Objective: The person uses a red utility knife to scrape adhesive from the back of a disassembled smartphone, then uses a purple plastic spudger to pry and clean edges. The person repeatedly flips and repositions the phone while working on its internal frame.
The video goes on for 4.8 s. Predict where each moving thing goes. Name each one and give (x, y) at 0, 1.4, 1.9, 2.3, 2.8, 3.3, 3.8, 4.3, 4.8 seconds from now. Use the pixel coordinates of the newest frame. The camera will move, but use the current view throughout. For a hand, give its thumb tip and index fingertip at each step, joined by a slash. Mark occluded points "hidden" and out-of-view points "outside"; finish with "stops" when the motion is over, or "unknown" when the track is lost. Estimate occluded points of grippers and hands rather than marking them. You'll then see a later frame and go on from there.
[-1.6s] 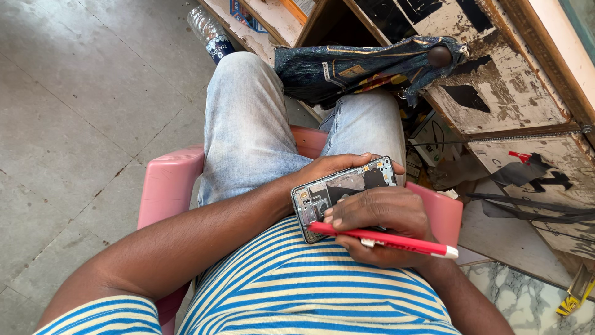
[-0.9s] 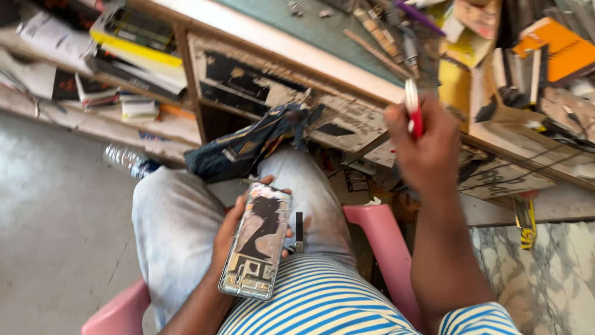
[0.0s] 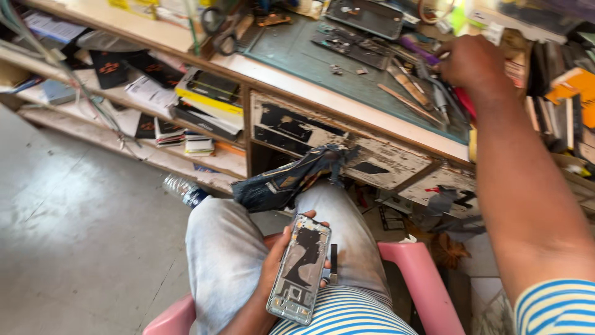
disassembled smartphone: (299, 269) (307, 281) (309, 278) (316, 279) (305, 273) (299, 270) (294, 272) (292, 272) (291, 277)
red utility knife: (464, 100) (483, 126) stops
purple toothbrush: (426, 55) (332, 250) (326, 270) (327, 280) (335, 221) (327, 241) (338, 210) (369, 230) (369, 236)
left hand: (284, 227)/(311, 214) (293, 233)/(323, 223) (297, 231)/(325, 225) (301, 233)/(330, 227) (290, 228)/(318, 218) (284, 227)/(316, 213) (279, 231)/(317, 219) (281, 232)/(309, 209) (280, 234)/(308, 209)
right hand: (437, 73)/(441, 57) (331, 251)/(344, 242) (331, 264)/(337, 255) (333, 270)/(336, 261) (337, 223)/(349, 219) (331, 229)/(342, 226) (335, 213)/(345, 207) (369, 229)/(378, 223) (368, 232)/(381, 227)

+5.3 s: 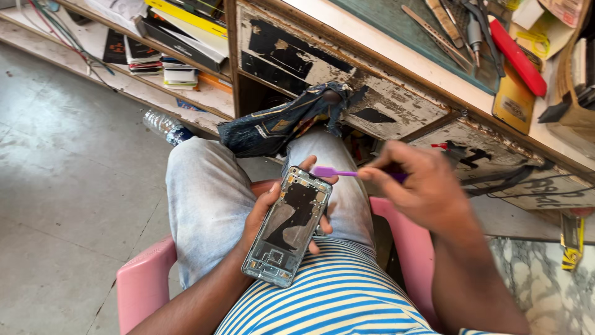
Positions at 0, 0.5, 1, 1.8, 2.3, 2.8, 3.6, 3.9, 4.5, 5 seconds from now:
disassembled smartphone: (287, 226) (291, 229) (292, 228) (280, 223) (284, 225) (279, 215) (273, 205) (278, 205) (276, 205) (273, 203)
purple toothbrush: (360, 174) (340, 200) (367, 204) (341, 239) (350, 235) (337, 250) (330, 251) (323, 250) (334, 248) (354, 244)
left hand: (277, 183)/(312, 158) (279, 187)/(313, 157) (279, 203)/(322, 171) (264, 194)/(303, 162) (268, 195)/(301, 163) (261, 188)/(286, 155) (253, 181)/(270, 147) stops
right hand: (363, 176)/(377, 172) (348, 186)/(357, 187) (363, 205)/(375, 204) (345, 232)/(352, 231) (345, 233)/(351, 232) (339, 243)/(346, 242) (331, 251)/(339, 246) (326, 249)/(333, 244) (331, 248)/(341, 242) (358, 242)/(366, 238)

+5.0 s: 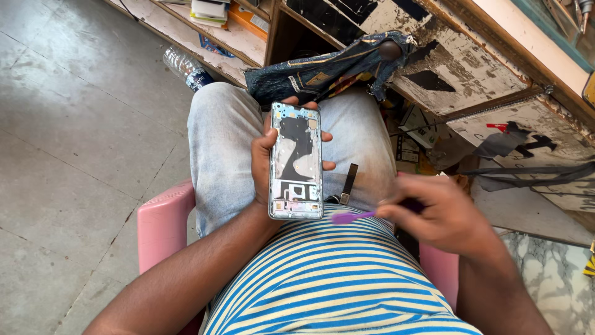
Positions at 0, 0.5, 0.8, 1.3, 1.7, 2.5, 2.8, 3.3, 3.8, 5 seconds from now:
disassembled smartphone: (296, 162) (295, 162) (295, 163) (299, 166) (306, 175) (309, 184) stops
purple toothbrush: (377, 213) (342, 245) (329, 246) (325, 243) (322, 201) (340, 174) (358, 142) (367, 133) (375, 130) (382, 139)
left hand: (275, 132)/(295, 99) (273, 130)/(297, 102) (273, 132)/(297, 106) (279, 133)/(305, 111) (282, 129)/(321, 124) (294, 131)/(337, 128) (299, 139)/(337, 140) (302, 138)/(333, 119) (307, 139)/(332, 113) (309, 141)/(332, 110)
right hand: (383, 212)/(391, 209) (316, 234)/(307, 210) (311, 225)/(289, 209) (311, 249)/(283, 212) (307, 225)/(289, 169) (320, 209)/(311, 136) (331, 168)/(333, 108) (366, 130)/(376, 130) (374, 127)/(379, 128) (385, 141)/(395, 141)

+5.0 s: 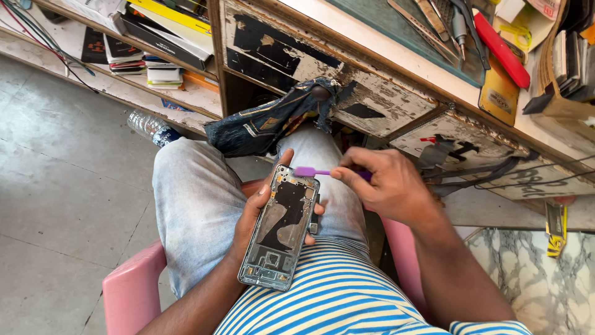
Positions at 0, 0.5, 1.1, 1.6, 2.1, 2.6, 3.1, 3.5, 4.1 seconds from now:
disassembled smartphone: (279, 228) (278, 226) (277, 229) (277, 235) (274, 233) (274, 231) (270, 220) (272, 220) (269, 215)
purple toothbrush: (336, 173) (359, 183) (357, 183) (345, 208) (323, 254) (329, 229) (319, 256) (293, 258) (319, 266)
left hand: (268, 186)/(288, 153) (266, 186)/(285, 151) (263, 187)/(290, 156) (264, 197)/(294, 167) (262, 194)/(291, 166) (257, 194)/(283, 164) (250, 186)/(268, 158) (254, 186)/(270, 164) (247, 180)/(260, 159)
right hand: (338, 175)/(348, 172) (350, 181)/(361, 177) (357, 187)/(362, 181) (338, 214)/(343, 211) (326, 251)/(332, 243) (324, 237)/(330, 230) (319, 259)/(322, 251) (294, 260)/(300, 248) (295, 291)/(276, 237)

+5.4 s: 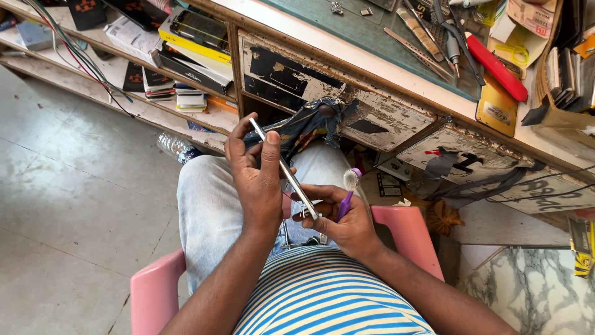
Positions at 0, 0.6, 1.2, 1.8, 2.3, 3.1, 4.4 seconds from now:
disassembled smartphone: (284, 168) (273, 187) (289, 187) (274, 183) (255, 185) (251, 188) (272, 166)
purple toothbrush: (346, 200) (341, 210) (326, 204) (314, 194) (394, 78) (430, 8) (438, 19)
left hand: (271, 136)/(252, 117) (259, 171)/(222, 122) (278, 186)/(228, 125) (271, 187)/(264, 160) (227, 171)/(256, 150) (225, 179)/(253, 154) (233, 159)/(246, 151)
right hand: (308, 221)/(302, 189) (306, 245)/(298, 197) (316, 244)/(284, 195) (288, 239)/(288, 178) (383, 95)/(387, 74) (414, 18)/outside (297, 170)/(270, 167)

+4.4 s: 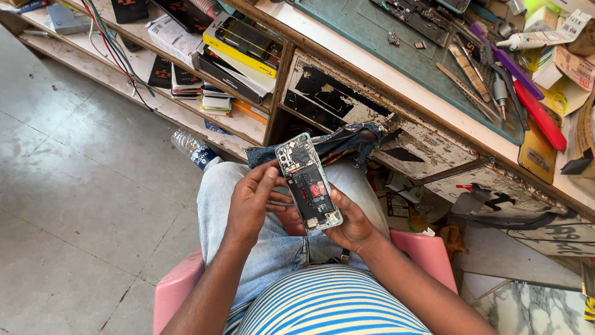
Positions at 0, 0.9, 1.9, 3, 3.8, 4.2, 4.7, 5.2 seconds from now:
left hand: (272, 171)/(281, 163) (297, 192)/(282, 160) (289, 185)/(287, 167) (294, 190)/(291, 169) (292, 187)/(295, 178) (291, 188)/(295, 181) (291, 189)/(292, 183) (295, 189)/(293, 186)
right hand: (338, 190)/(303, 182) (348, 180)/(309, 184) (351, 179)/(312, 185) (346, 177)/(312, 186) (348, 176)/(310, 184) stops

